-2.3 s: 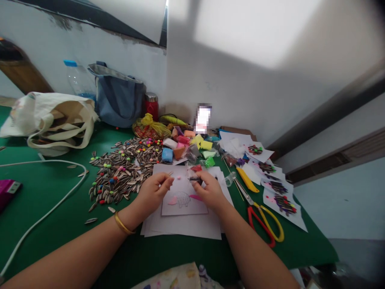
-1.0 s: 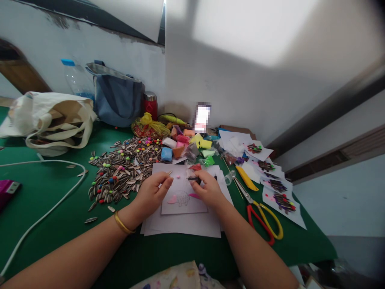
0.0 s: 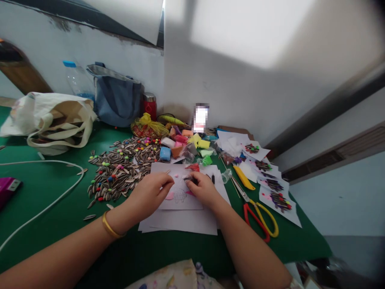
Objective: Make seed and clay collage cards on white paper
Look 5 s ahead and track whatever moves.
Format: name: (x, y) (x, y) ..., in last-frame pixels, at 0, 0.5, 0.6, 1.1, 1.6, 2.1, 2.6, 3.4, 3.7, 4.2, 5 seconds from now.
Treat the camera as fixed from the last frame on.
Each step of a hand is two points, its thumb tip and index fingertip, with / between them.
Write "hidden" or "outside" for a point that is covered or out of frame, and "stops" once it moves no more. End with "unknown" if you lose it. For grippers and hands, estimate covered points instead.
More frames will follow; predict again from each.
small plastic bag of black clay: (189, 179) (189, 179) (189, 180) (189, 179) (189, 179) (188, 180) (188, 180) (188, 179) (188, 179) (188, 180) (210, 171)
left hand: (172, 184)/(173, 186) (170, 190)/(172, 190) (171, 191)/(171, 192) (172, 193)/(172, 194) (172, 194)/(175, 195) (171, 193)/(172, 194) (171, 193)/(172, 195) (169, 193)/(175, 194) (168, 193)/(174, 195) (167, 192)/(173, 193) (163, 188)/(172, 185)
right hand: (187, 182)/(186, 181) (187, 182)/(185, 180) (187, 182)/(185, 180) (186, 182)/(185, 180) (186, 182)/(184, 180) (186, 183)/(185, 181) (186, 183)/(185, 180) (186, 183)/(185, 180) (186, 183)/(185, 180) (186, 183)/(184, 181) (212, 174)/(204, 166)

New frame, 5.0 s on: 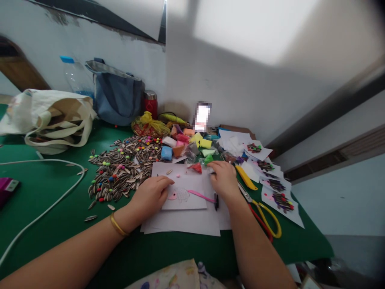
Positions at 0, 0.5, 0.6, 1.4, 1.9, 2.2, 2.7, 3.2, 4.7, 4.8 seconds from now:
small plastic bag of red clay: (196, 168) (193, 170) (187, 174) (179, 184) (179, 187) (179, 187) (190, 177) (199, 170) (199, 174) (199, 174)
left hand: (165, 189)/(174, 185) (171, 186)/(175, 180) (170, 183)/(172, 177) (173, 187)/(174, 185) (173, 187)/(174, 184) (172, 187)/(174, 188) (169, 178)/(168, 176) (166, 175)/(166, 184) (170, 182)/(172, 181) (171, 184)/(169, 185)
right hand: (214, 174)/(206, 166) (193, 172)/(190, 168) (189, 178)/(185, 172) (182, 188)/(177, 180) (180, 191)/(176, 184) (180, 190)/(176, 185) (191, 179)/(187, 177) (200, 173)/(197, 170) stops

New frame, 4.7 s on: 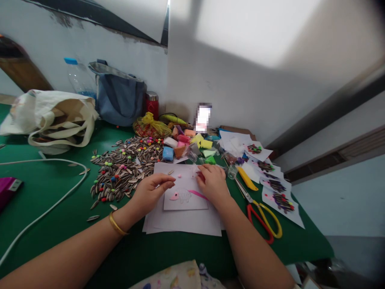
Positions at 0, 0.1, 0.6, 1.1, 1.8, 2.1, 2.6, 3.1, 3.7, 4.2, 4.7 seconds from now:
left hand: (172, 182)/(174, 181) (173, 184)/(172, 185) (171, 180)/(171, 181) (170, 181)/(169, 186) (173, 184)/(171, 183) (172, 183)/(171, 184) (172, 183)/(174, 184) (168, 191)/(172, 191) (171, 196)/(172, 199) stops
right hand: (198, 176)/(197, 168) (200, 175)/(198, 168) (207, 175)/(201, 166) (194, 186)/(185, 183) stops

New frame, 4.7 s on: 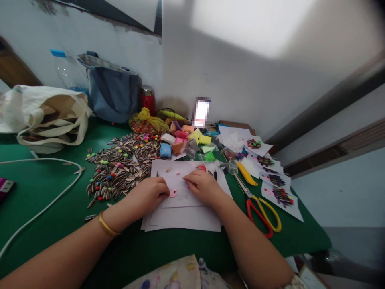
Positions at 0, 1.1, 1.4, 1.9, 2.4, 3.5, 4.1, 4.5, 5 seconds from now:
small plastic bag of red clay: (202, 168) (202, 168) (204, 166) (182, 179) (178, 182) (177, 184) (173, 188) (174, 185) (182, 181)
lump of red clay: hidden hidden hidden hidden hidden hidden (170, 187) (169, 184) (162, 171)
left hand: (170, 194)/(170, 197) (165, 199)/(172, 194) (170, 197)/(170, 192) (170, 180)/(171, 176) (170, 180)/(172, 175) (172, 184)/(173, 180) (174, 191)/(172, 189) (171, 186)/(174, 181) (166, 173)/(166, 166)
right hand: (190, 182)/(182, 179) (192, 179)/(186, 177) (207, 167)/(207, 159) (185, 180)/(182, 173) (180, 184)/(180, 179) (179, 188)/(178, 178) (177, 190)/(179, 192) (181, 187)/(178, 189) (184, 180)/(181, 185)

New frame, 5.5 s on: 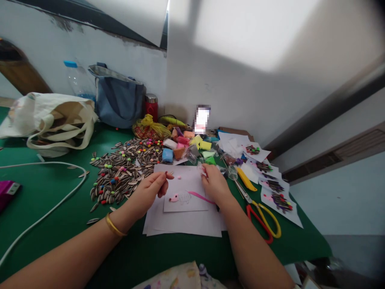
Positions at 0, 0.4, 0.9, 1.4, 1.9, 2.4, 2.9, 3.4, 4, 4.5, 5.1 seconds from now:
lump of red clay: (167, 175) (164, 178) (168, 179) (166, 182) (170, 182) (178, 189) stops
white card with pink mouse design: (185, 198) (185, 198) (186, 198) (187, 197) (188, 197) (179, 205) stops
left hand: (166, 174)/(172, 179) (166, 174)/(168, 181) (171, 176)/(172, 172) (167, 172)/(171, 179) (171, 178)/(175, 176) (180, 192)/(178, 181) (177, 187)/(175, 183) (179, 188)/(178, 185) (179, 188)/(178, 186) (179, 188)/(179, 178) (179, 190)/(182, 181)
right hand: (203, 176)/(200, 166) (212, 174)/(209, 171) (206, 192)/(206, 194) (197, 193)/(193, 186) (194, 186)/(190, 181) (178, 193)/(175, 189) (174, 196)/(177, 191) (177, 194)/(179, 188) (177, 192)/(178, 182) (181, 190)/(176, 183) (181, 190)/(176, 190)

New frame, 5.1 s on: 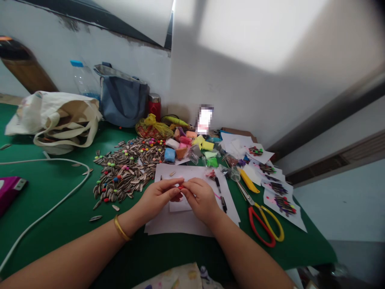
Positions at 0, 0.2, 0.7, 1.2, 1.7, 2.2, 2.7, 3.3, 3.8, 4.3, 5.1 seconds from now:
left hand: (181, 189)/(184, 180) (182, 191)/(184, 180) (181, 190)/(179, 179) (183, 189)/(184, 185) (177, 180)/(180, 183) (182, 188)/(181, 187) (180, 189)/(183, 185) (180, 188)/(180, 188) (179, 188)/(180, 190) (180, 187)/(181, 186) (179, 189)/(182, 181)
right hand: (183, 190)/(178, 190) (183, 189)/(182, 183) (179, 194)/(178, 189) (184, 190)/(178, 183) (182, 192)/(177, 187) (177, 197)/(178, 180) (181, 191)/(177, 188) (175, 197)/(178, 192) (175, 197)/(178, 194) (178, 192)/(176, 191) (180, 193)/(179, 196)

